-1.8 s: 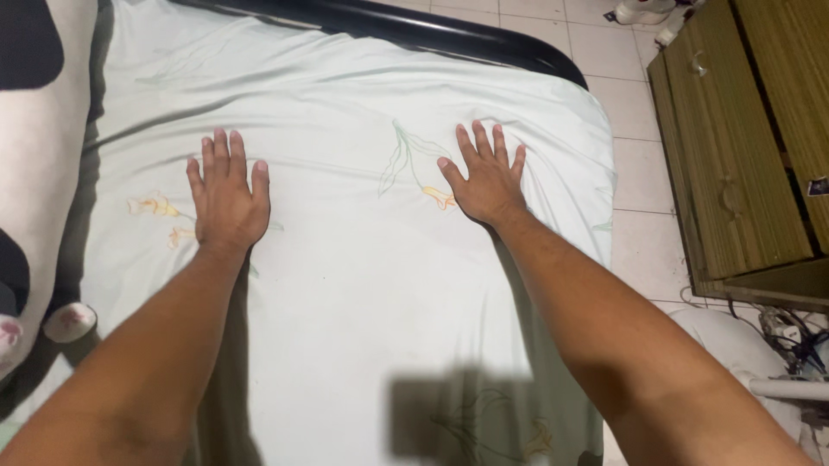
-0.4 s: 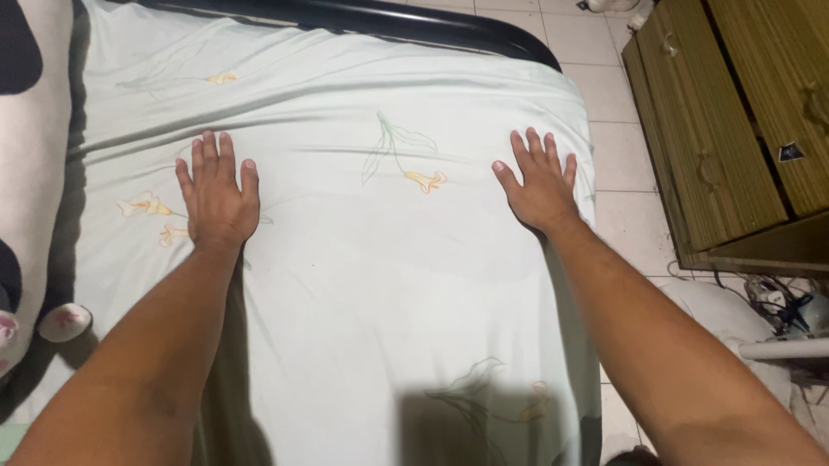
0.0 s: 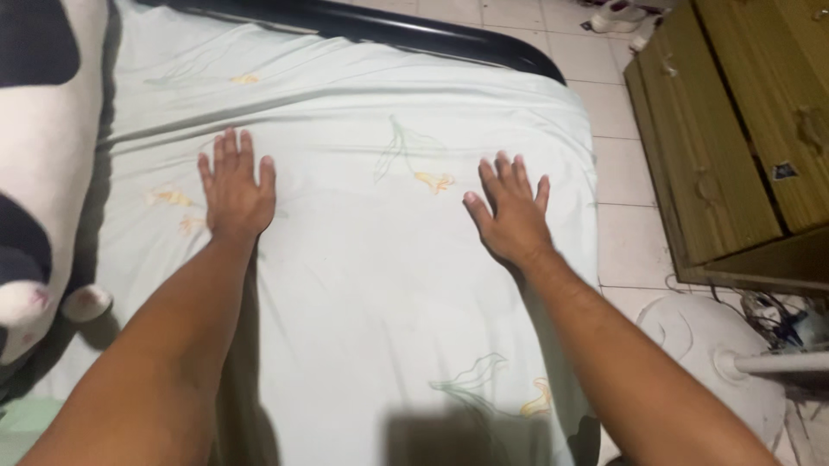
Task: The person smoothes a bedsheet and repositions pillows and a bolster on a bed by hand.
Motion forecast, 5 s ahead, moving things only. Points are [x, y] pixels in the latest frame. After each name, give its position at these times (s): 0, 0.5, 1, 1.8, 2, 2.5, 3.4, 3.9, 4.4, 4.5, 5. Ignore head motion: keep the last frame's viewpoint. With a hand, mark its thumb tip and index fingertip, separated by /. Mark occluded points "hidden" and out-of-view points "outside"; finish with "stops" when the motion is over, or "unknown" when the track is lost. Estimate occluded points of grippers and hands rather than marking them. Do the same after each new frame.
pale floral bedsheet: [363, 239] [360, 255] [351, 262] [357, 281] [358, 280] [364, 281] [363, 285] [355, 285] [362, 281] stops
left hand: [269, 162]/[242, 133] [257, 158]/[231, 126] [234, 231]/[214, 195] [214, 270]/[191, 234] [219, 268]/[197, 230] [223, 266]/[202, 227] [167, 313]/[143, 270] [256, 274]/[231, 237] stops
right hand: [472, 200]/[490, 166] [473, 206]/[491, 170] [470, 204]/[492, 167] [392, 257]/[402, 212] [393, 260]/[404, 214] [380, 257]/[393, 211] [354, 293]/[362, 241] [494, 233]/[518, 200] [577, 221]/[582, 224] stops

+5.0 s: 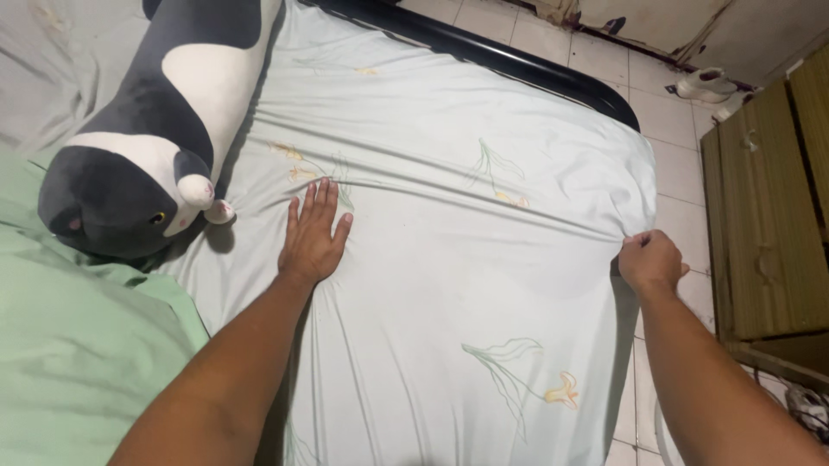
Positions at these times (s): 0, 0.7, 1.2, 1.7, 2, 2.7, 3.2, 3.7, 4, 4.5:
left hand: [348, 215]/[331, 182] [347, 215]/[332, 183] [346, 214]/[330, 183] [345, 214]/[330, 181] [345, 214]/[329, 181] [253, 191]/[238, 165] [233, 190]/[217, 166] [236, 190]/[220, 166] [351, 206]/[339, 177] [351, 208]/[341, 173]
right hand: [627, 240]/[633, 245] [626, 210]/[631, 216] [619, 193]/[638, 184] [621, 192]/[626, 198] [618, 185]/[627, 178] [490, 210]/[512, 175] [501, 221]/[524, 191] [505, 227]/[527, 193] [506, 226]/[528, 193] [513, 150]/[523, 139]

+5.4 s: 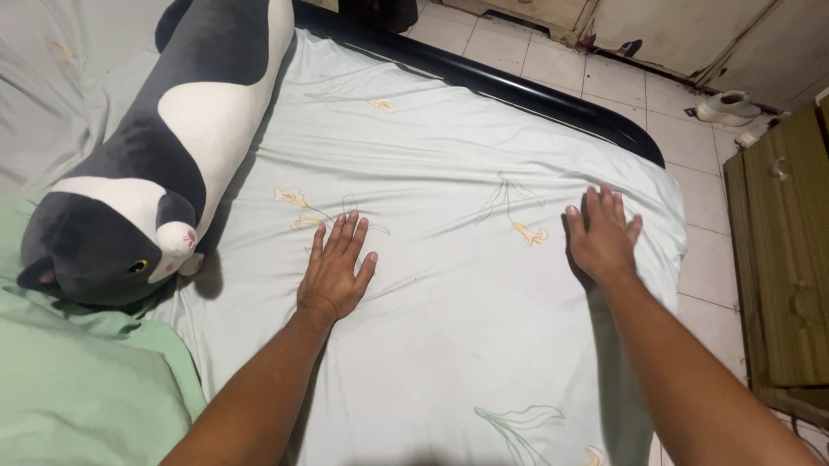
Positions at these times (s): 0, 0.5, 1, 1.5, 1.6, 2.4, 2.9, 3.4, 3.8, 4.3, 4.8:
pale floral bedsheet: [438, 291] [435, 292] [437, 292] [438, 291] [439, 292] [438, 292] [435, 291] [433, 292] [432, 292] [428, 292] [421, 286]
left hand: [373, 256]/[362, 218] [375, 254]/[364, 216] [374, 256]/[364, 218] [374, 257]/[363, 219] [374, 258]/[363, 219] [373, 257]/[363, 220] [375, 257]/[363, 219] [374, 258]/[362, 220] [372, 258]/[362, 219] [369, 257]/[359, 219] [331, 197]/[323, 177]
right hand: [572, 213]/[592, 192] [670, 231]/[696, 224] [691, 234]/[696, 232] [689, 203]/[691, 198] [719, 192]/[714, 187] [681, 202]/[686, 201] [673, 243]/[689, 257] [672, 245]/[680, 259] [671, 283]/[676, 289] [679, 280]/[684, 282] [562, 254]/[588, 225]

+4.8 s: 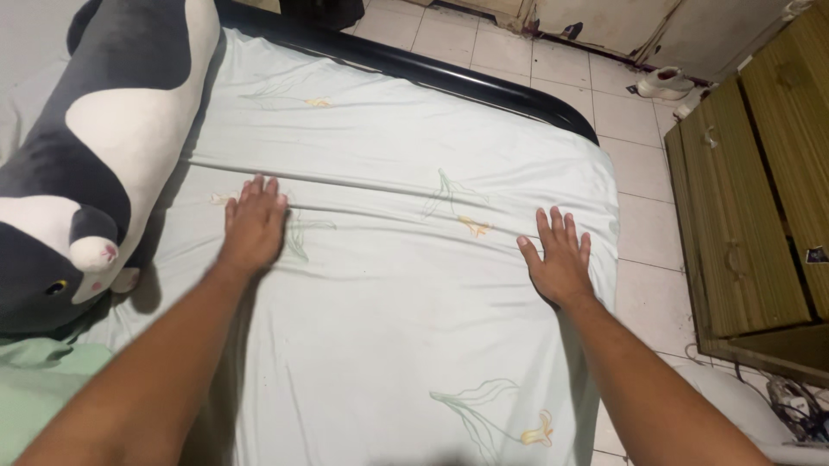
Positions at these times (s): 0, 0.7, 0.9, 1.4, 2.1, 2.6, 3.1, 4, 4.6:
pale floral bedsheet: [386, 285] [387, 286] [385, 287] [383, 286] [378, 281] [380, 283] [376, 283] [386, 278] [397, 266]
gray and white plush cat bolster: [93, 150] [93, 150] [93, 150] [93, 150] [93, 150] [72, 114] [135, 118] [155, 104] [155, 104]
left hand: [284, 202]/[275, 180] [261, 201]/[245, 168] [252, 214]/[229, 182] [255, 221]/[233, 188] [187, 202]/[167, 161] [116, 169]/[45, 107] [141, 112]/[93, 73] [363, 213]/[350, 175] [363, 220]/[346, 182]
right hand: [520, 242]/[543, 212] [525, 245]/[549, 211] [524, 233]/[549, 203] [478, 197]/[491, 171] [484, 233]/[504, 203] [482, 231]/[504, 202] [481, 232]/[502, 203] [485, 231]/[507, 202] [495, 210]/[519, 181]

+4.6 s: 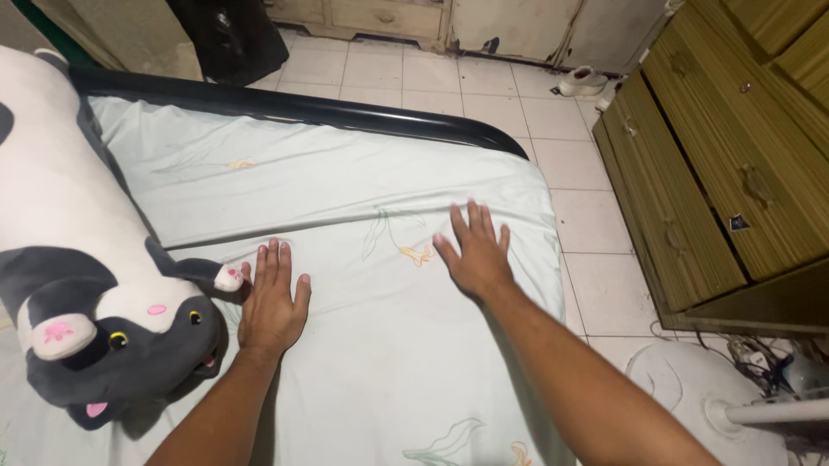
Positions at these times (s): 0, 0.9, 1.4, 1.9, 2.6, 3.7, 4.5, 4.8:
right hand: [433, 242]/[450, 208] [447, 200]/[466, 178] [457, 213]/[475, 184] [509, 229]/[531, 201] [561, 234]/[567, 240] [575, 237]/[577, 254] [538, 240]/[549, 223] [506, 235]/[525, 211]

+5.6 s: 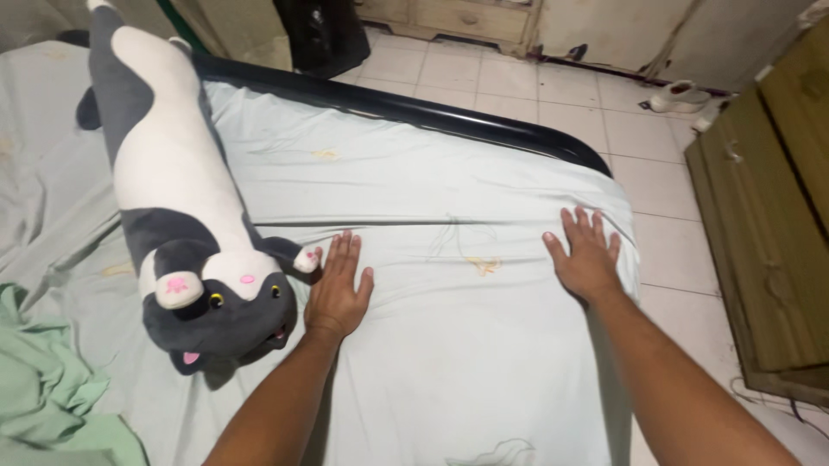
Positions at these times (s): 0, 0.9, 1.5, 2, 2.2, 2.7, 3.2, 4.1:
left hand: [369, 270]/[355, 234] [367, 269]/[354, 234] [312, 243]/[291, 222] [344, 265]/[332, 236] [348, 267]/[331, 234] stops
right hand: [546, 237]/[566, 210] [492, 273]/[512, 234] [495, 274]/[516, 235] [495, 274]/[515, 235] [496, 273]/[517, 233] [495, 271]/[516, 231] [512, 209]/[518, 187] [444, 194]/[455, 168]

